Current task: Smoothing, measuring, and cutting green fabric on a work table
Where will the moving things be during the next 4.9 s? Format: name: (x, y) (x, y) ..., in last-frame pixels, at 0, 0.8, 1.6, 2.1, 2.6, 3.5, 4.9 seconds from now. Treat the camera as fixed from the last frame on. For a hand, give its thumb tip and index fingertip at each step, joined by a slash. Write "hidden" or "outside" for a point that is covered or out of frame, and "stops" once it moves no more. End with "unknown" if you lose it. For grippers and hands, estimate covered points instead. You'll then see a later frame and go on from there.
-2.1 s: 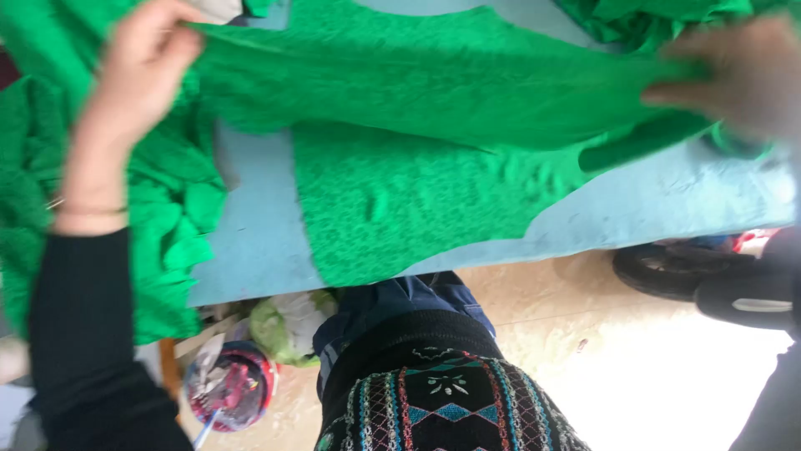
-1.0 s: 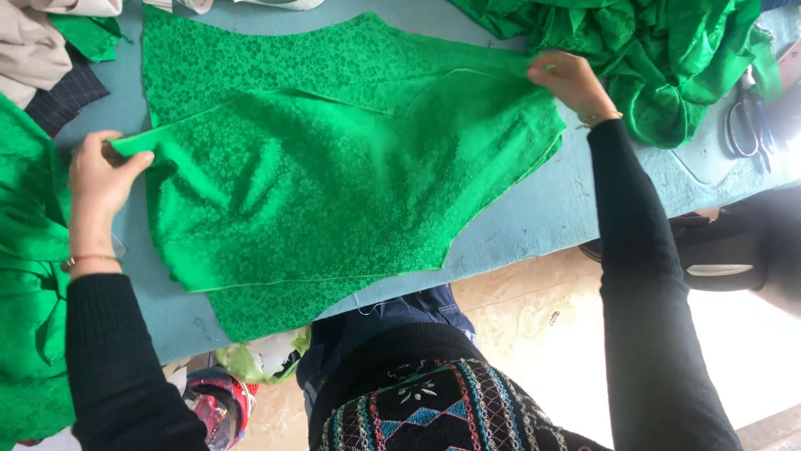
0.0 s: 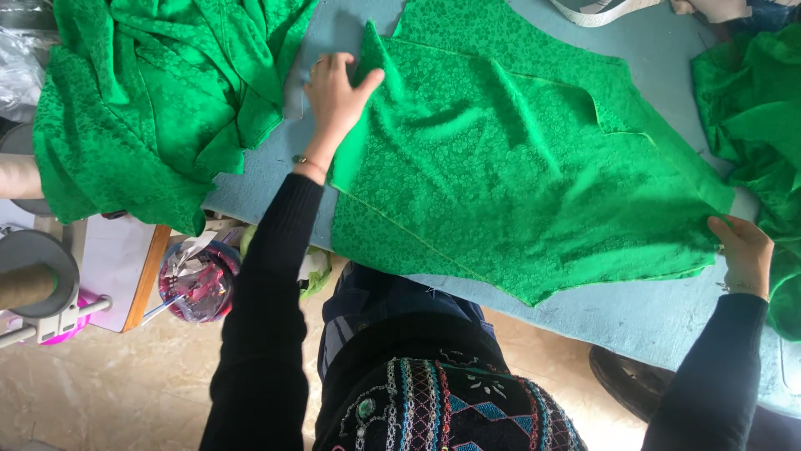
green floral fabric panel with yellow stitched edges: (513, 169) (512, 168) (505, 168) (501, 164) (502, 152) (501, 152) (514, 158)
left hand: (378, 73)/(353, 63) (357, 57)/(351, 27) (354, 48)/(347, 46) (346, 39)/(335, 51) (346, 30)/(325, 43) (349, 94)/(322, 86) (367, 100)/(352, 76)
right hand: (710, 217)/(720, 214) (705, 227)/(713, 238) (707, 233)/(705, 242) (712, 222)/(717, 225) (712, 215)/(715, 221) (705, 218)/(713, 219) (729, 224)/(731, 247)

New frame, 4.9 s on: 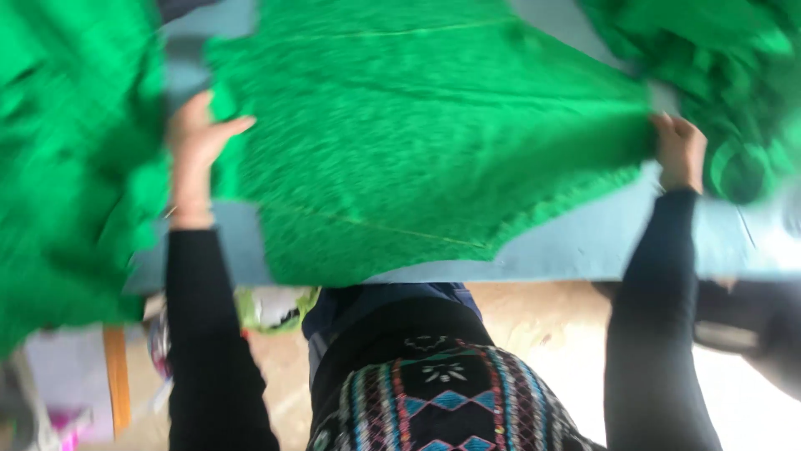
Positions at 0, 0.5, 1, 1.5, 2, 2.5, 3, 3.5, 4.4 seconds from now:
left hand: (254, 121)/(232, 102) (243, 122)/(219, 117) (245, 122)/(215, 120) (248, 113)/(212, 124) (228, 107)/(218, 115) (220, 113)/(211, 121) (224, 125)/(207, 125) (242, 172)/(208, 150) (229, 185)/(202, 160)
right hand: (656, 113)/(664, 136) (679, 108)/(659, 115) (650, 114)/(660, 112) (661, 111)/(666, 111) (544, 57)/(554, 42) (512, 31)/(525, 23) (533, 58)/(559, 31) (579, 229)/(587, 219) (504, 242)/(503, 237)

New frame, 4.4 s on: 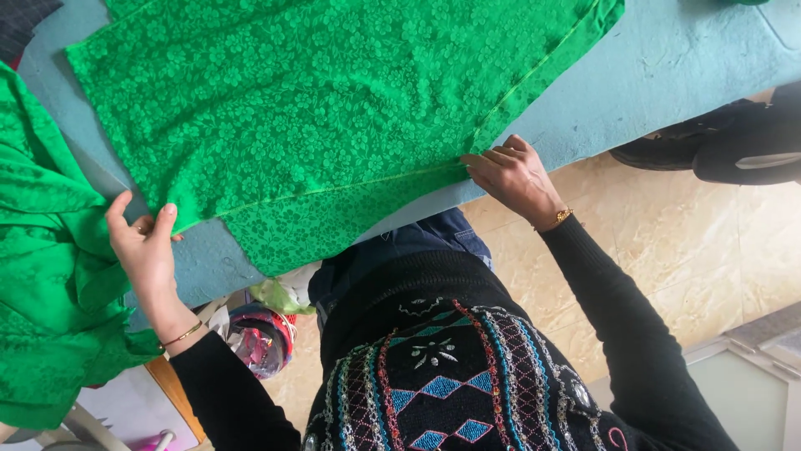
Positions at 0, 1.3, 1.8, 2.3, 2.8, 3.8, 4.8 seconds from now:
green floral fabric panel with yellow stitched edges: (332, 81) (345, 58) (335, 50) (336, 42) (344, 31) (347, 38) (348, 29)
left hand: (169, 208)/(130, 194) (170, 201)/(129, 193) (481, 139)/(478, 120) (472, 108)/(470, 109) (477, 103)/(475, 106) (478, 102)/(475, 109) (469, 95)/(464, 81)
right hand: (467, 164)/(464, 159) (496, 148)/(494, 136) (619, 3)/outside outside outside outside (448, 35)/(450, 18)

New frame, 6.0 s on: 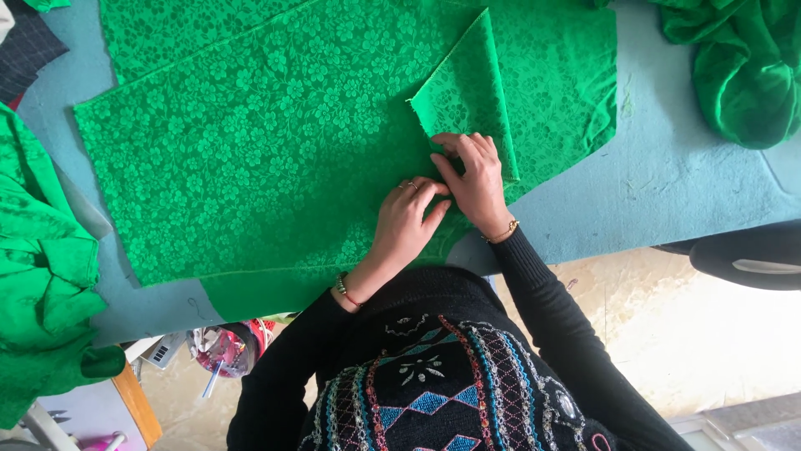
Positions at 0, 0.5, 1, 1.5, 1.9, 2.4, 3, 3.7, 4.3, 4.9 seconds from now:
green floral fabric panel with yellow stitched edges: (319, 140) (321, 138) (333, 134) (333, 145) (330, 156) (320, 55) (342, 135) (352, 137) (344, 141) (346, 142)
left hand: (450, 203)/(447, 193) (434, 185)/(435, 182) (172, 93)/(156, 82) (179, 92)/(161, 87) (96, 117)/(81, 105) outside/(18, 243) (164, 276)/(165, 261) (154, 302)/(136, 280) (104, 247)/(105, 237) (127, 204)/(113, 208)
right hand: (432, 153)/(435, 140) (487, 132)/(495, 119) (565, 58)/(570, 47) (528, 50)/(533, 18) (563, 52)/(577, 38) (720, 18)/(699, 3) (581, 133)/(574, 124) (576, 166)/(582, 139) (616, 123)/(632, 97) (532, 206)/(540, 190)

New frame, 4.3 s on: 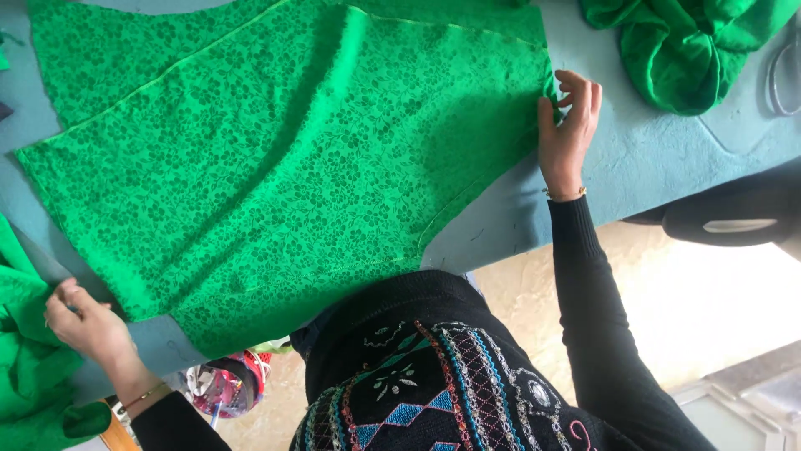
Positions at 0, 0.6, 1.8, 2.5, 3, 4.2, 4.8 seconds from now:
green floral fabric panel with yellow stitched edges: (294, 153) (307, 155) (294, 158) (271, 160) (274, 158) (257, 181) (285, 158)
left hand: (67, 290)/(67, 279) (87, 243)/(72, 249) (45, 202)/outside (1, 183)/outside (9, 180)/outside (144, 261)/(122, 249) (356, 130)/(324, 73)
right hand: (548, 104)/(555, 78) (481, 191)/(485, 175) (342, 200)/(346, 184) (338, 15)/(342, 8) (338, 13)/(340, 7) (375, 206)/(383, 181) (457, 201)/(475, 180)

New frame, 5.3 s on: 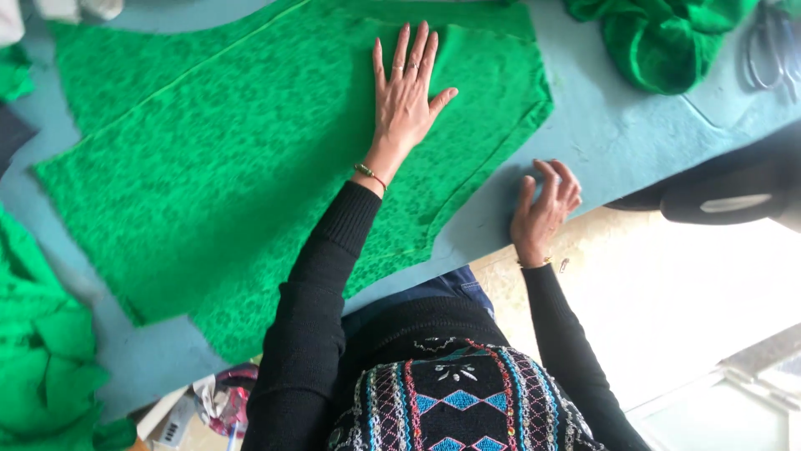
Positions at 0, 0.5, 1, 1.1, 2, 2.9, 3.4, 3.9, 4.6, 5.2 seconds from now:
green floral fabric panel with yellow stitched edges: (294, 144) (303, 143) (304, 144) (304, 144) (305, 156) (296, 152) (291, 158) (279, 166) (258, 185) (263, 181)
left hand: (459, 88)/(435, 31) (523, 100)/(517, 51) (450, 32)/(442, 12) (448, 30)/(438, 17) (220, 158)/(207, 149) (98, 217)/(63, 234) (74, 210)/(82, 242) (86, 226)/(81, 240) (81, 271)/(53, 273) (161, 282)/(120, 277)
right hand: (530, 178)/(537, 163) (540, 178)/(537, 167) (542, 179)/(539, 169) (541, 179)/(539, 169) (531, 178)/(531, 170) (510, 188)/(512, 179) stops

